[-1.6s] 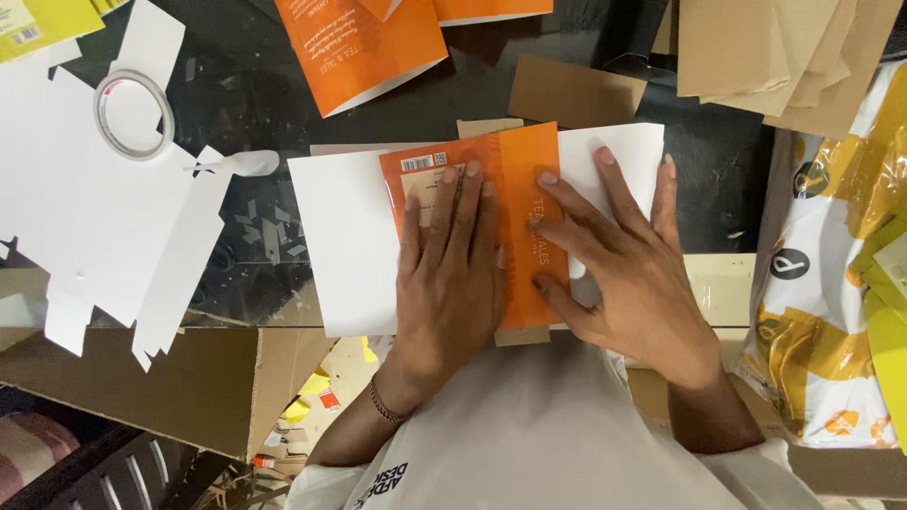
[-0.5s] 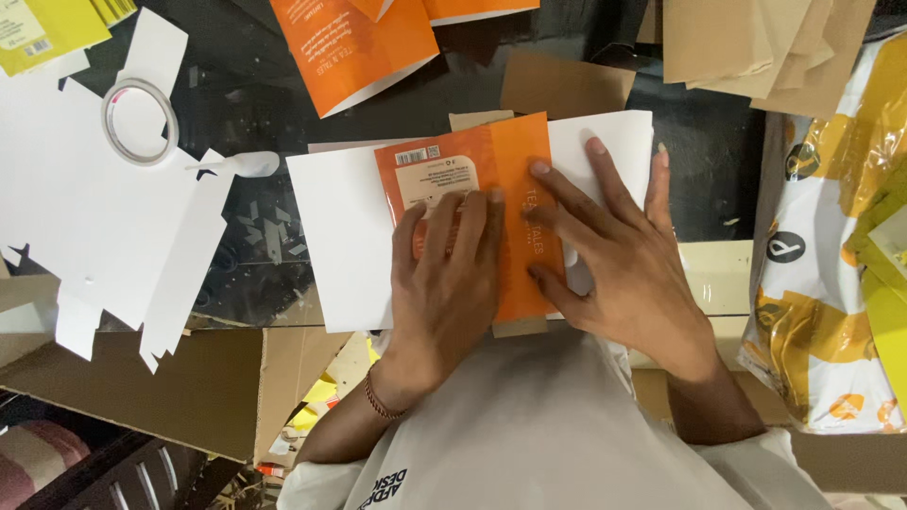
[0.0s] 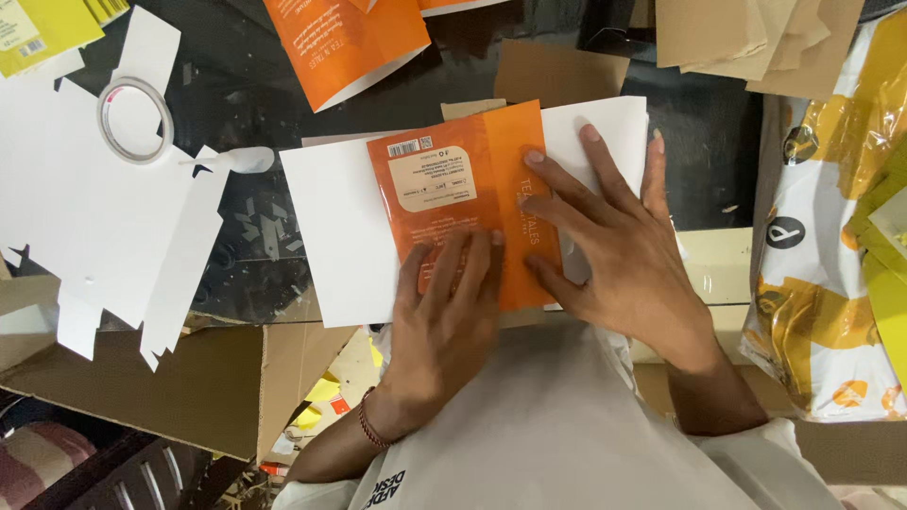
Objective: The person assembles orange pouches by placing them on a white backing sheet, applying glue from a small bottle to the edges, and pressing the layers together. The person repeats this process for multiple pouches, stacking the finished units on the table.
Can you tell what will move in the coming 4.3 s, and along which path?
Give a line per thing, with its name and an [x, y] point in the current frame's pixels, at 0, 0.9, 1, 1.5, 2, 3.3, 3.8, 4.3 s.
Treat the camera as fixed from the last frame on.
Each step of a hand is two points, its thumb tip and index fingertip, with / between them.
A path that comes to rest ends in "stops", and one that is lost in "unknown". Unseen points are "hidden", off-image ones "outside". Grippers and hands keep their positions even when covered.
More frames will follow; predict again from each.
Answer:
orange printed paper sleeve: [465, 213] [465, 213] [465, 215] [464, 218] [477, 224] [489, 202] [484, 198] [488, 192]
brown cardboard strip: [496, 215] [496, 215] [496, 215] [496, 215] [512, 222] [504, 194] [503, 187] [506, 180]
left hand: [483, 272]/[497, 236] [489, 321]/[505, 295] [492, 329]/[507, 299] [445, 314]/[466, 278] [432, 190]/[411, 129] [389, 200]/[370, 198] [390, 203]/[365, 190] [391, 198]/[363, 157]
right hand: [534, 247]/[527, 213] [530, 249]/[525, 212] [528, 249]/[523, 210] [551, 244]/[536, 204] [544, 326]/[561, 329] [595, 265]/[631, 225] [591, 253]/[628, 208] [593, 245]/[626, 202]

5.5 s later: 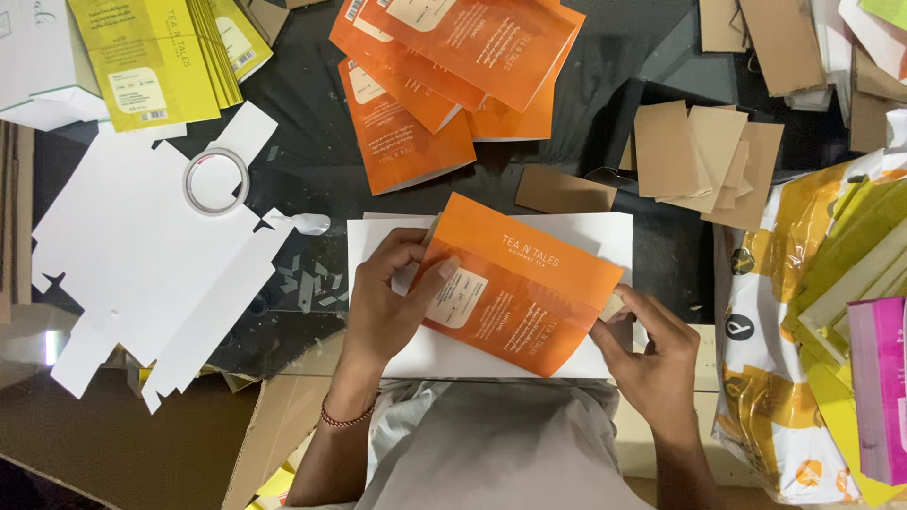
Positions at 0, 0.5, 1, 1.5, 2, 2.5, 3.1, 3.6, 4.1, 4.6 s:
orange printed paper sleeve: [516, 285] [515, 287] [476, 270] [430, 44] outside outside outside outside hidden hidden
brown cardboard strip: [529, 272] [526, 274] [601, 308] [626, 260] [548, 281] [490, 311] [490, 309] [492, 308] [486, 310] [480, 311]
left hand: [451, 260]/[448, 265] [457, 263]/[463, 278] [408, 253]/[417, 256] [353, 61]/[336, 18] [419, 133]/[364, 64] [515, 323]/[489, 252] [513, 323]/[491, 255] [515, 320]/[491, 252] [513, 322]/[487, 254] [508, 320]/[480, 256]
right hand: [590, 318]/[604, 296] [598, 321]/[600, 294] [673, 327]/[668, 295] [717, 333]/[716, 307] [631, 334]/[623, 312] [610, 332]/[603, 331] [589, 327]/[644, 267] [591, 327]/[648, 267] [626, 329]/[649, 296] [627, 351]/[620, 286]

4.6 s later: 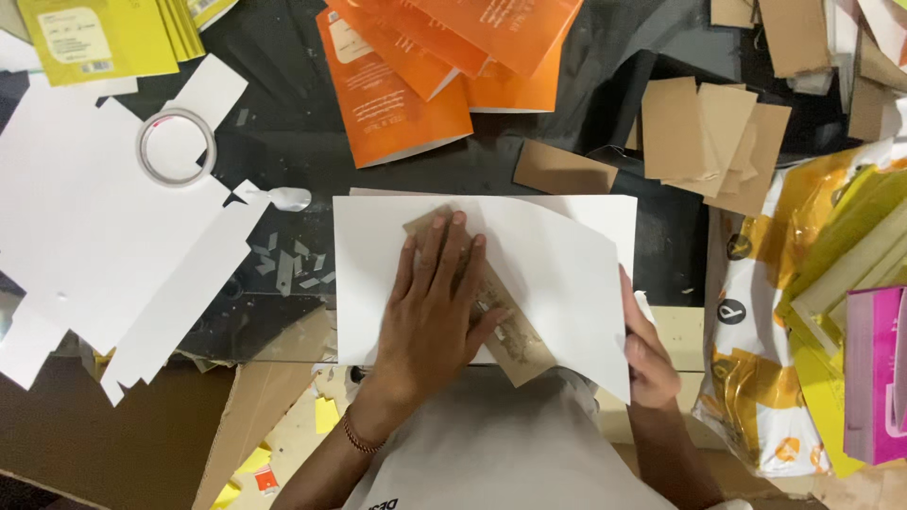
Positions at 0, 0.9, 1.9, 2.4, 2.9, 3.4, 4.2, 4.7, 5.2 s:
brown cardboard strip: [479, 296] [511, 287] stops
small white glue bottle: [288, 198] [288, 198] [288, 198] [288, 198] [288, 198] [288, 198] [288, 198] [261, 201] [443, 345]
left hand: [508, 305]/[480, 237] [519, 299]/[543, 215] [517, 281]/[523, 220] [509, 307]/[505, 256] [511, 306]/[506, 252] [516, 309]/[532, 257] [267, 242]/[216, 200] [277, 200]/[279, 188] [477, 362]/[465, 329]
right hand: [628, 336]/[622, 269] [549, 291]/[550, 229] [540, 287]/[544, 227] [539, 285]/[543, 226] [537, 289]/[541, 227] [537, 287]/[538, 231] [545, 323]/[537, 256] [548, 320]/[543, 254] [545, 341]/[545, 261]

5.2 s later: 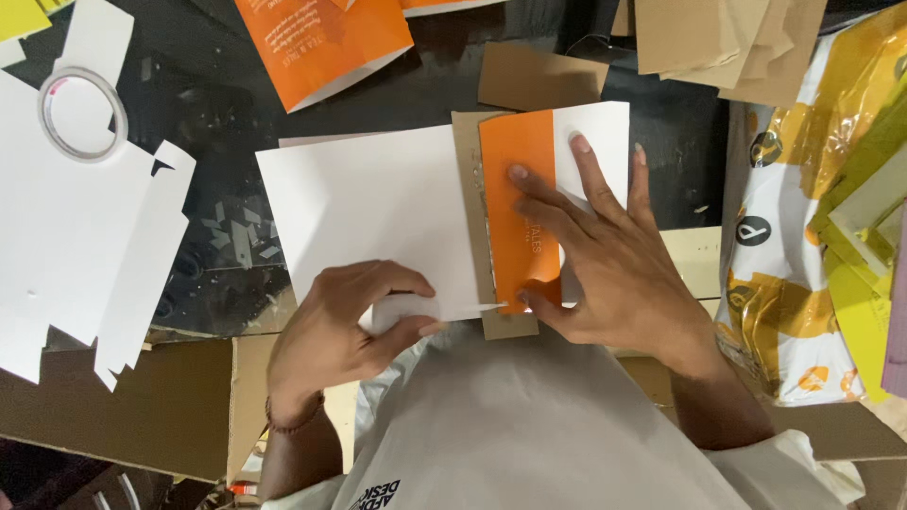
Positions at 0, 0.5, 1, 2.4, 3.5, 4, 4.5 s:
orange paper sleeve with white inside: [453, 220] [452, 218] [451, 218] [456, 221] [454, 223] [456, 223] [431, 234]
small white glue bottle: [407, 310] [425, 301] [431, 301] [408, 192] [172, 157] [212, 193] [214, 187]
left hand: [442, 328]/[425, 292] [467, 308]/[450, 293] [470, 307]/[455, 290] [451, 188]/[432, 174] [183, 154]/[165, 137] [220, 194]/[196, 185] [250, 256]/[253, 226]

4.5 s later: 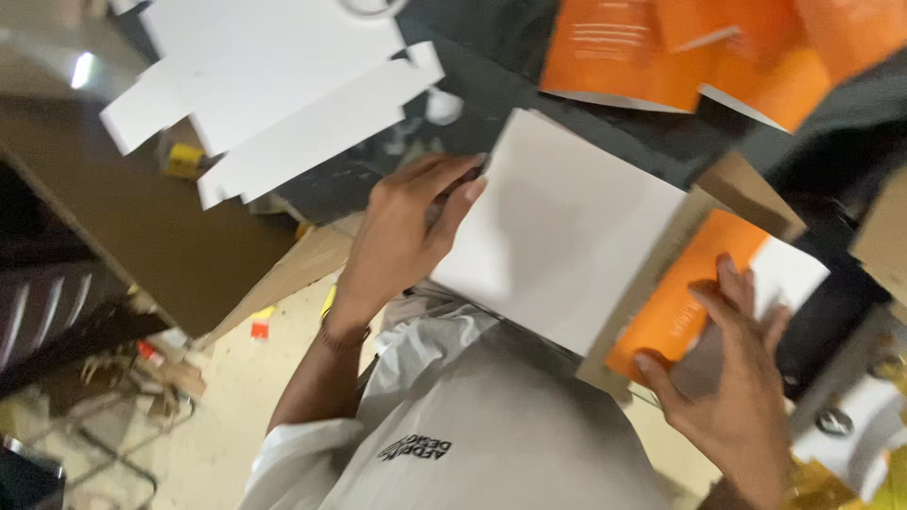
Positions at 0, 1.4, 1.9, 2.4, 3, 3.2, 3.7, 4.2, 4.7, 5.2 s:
orange paper sleeve with white inside: [622, 265] [619, 256] [620, 259] [620, 266] [609, 267] [624, 263] [649, 270] [670, 267] [658, 275] [647, 266]
left hand: [479, 185]/[482, 161] [495, 207]/[491, 159] [500, 213]/[485, 156] [468, 189]/[475, 152] [499, 328]/[526, 329] [462, 285]/[479, 281] [512, 282]/[544, 203] [591, 278]/[620, 202] [675, 293]/[719, 237] [653, 284]/[686, 232]
right hand: [639, 364]/[693, 289] [654, 335]/[714, 303] [649, 334]/[729, 281] [660, 342]/[736, 270] [661, 343]/[734, 273] [653, 341]/[740, 274] [649, 331]/[720, 260] [641, 334]/[693, 256] [648, 326]/[691, 248] [651, 327]/[691, 251]

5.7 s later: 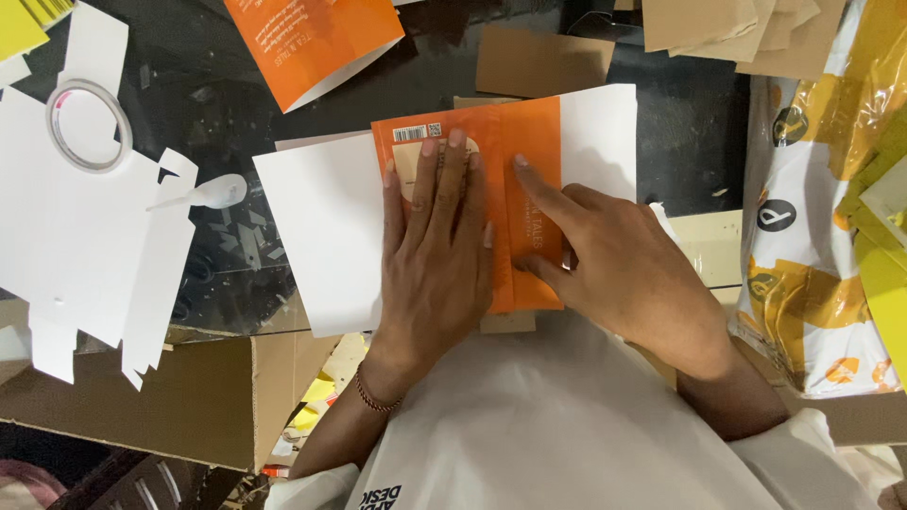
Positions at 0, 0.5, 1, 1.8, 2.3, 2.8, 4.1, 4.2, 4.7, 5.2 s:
left hand: [491, 219]/[478, 154] [491, 219]/[475, 155] [487, 216]/[477, 154] [486, 218]/[475, 152] [485, 224]/[469, 154] [485, 220]/[469, 154] [507, 289]/[487, 203] [506, 295]/[486, 208] [497, 232]/[465, 192] [492, 126]/[449, 142]
right hand: [525, 263]/[512, 164] [521, 263]/[511, 164] [526, 264]/[513, 163] [524, 268]/[515, 163] [526, 266]/[515, 162] [522, 264]/[517, 164] [525, 223]/[517, 169] [528, 224]/[516, 168] [533, 221]/[523, 160] [532, 217]/[543, 147]

